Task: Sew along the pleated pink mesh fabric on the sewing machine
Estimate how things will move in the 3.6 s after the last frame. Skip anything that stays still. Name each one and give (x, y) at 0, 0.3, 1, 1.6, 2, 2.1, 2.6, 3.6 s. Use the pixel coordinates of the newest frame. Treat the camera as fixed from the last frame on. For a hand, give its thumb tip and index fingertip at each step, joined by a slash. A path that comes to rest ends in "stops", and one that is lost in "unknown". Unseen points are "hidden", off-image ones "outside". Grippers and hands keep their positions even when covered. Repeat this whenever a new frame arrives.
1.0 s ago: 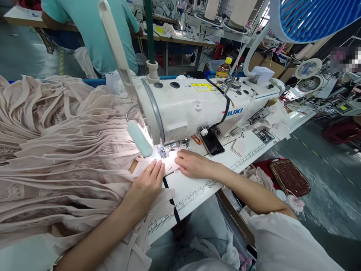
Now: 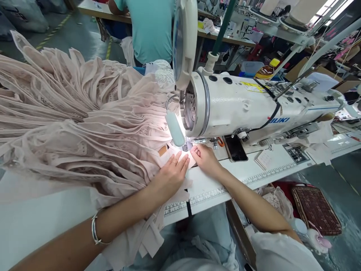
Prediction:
pink mesh garment piece: (170, 156) (170, 154) (170, 153) (180, 157) (182, 154) (182, 154) (183, 150) (181, 149)
small pale pink label: (190, 159) (190, 158) (189, 158) (187, 158) (191, 155) (191, 155) (191, 152) (190, 150)
left hand: (180, 170)/(190, 160) (180, 170)/(188, 158) (181, 169)/(189, 159) (181, 163)/(184, 162) (186, 164)/(192, 155) (186, 163)/(192, 154) (186, 161)/(191, 153) (183, 159)/(189, 151)
right hand: (192, 151)/(193, 155) (192, 151)/(193, 155) (192, 152)/(193, 156) (192, 159)/(184, 154) (198, 152)/(185, 149) (198, 152)/(186, 148) (198, 151)/(184, 147) (197, 150)/(186, 149)

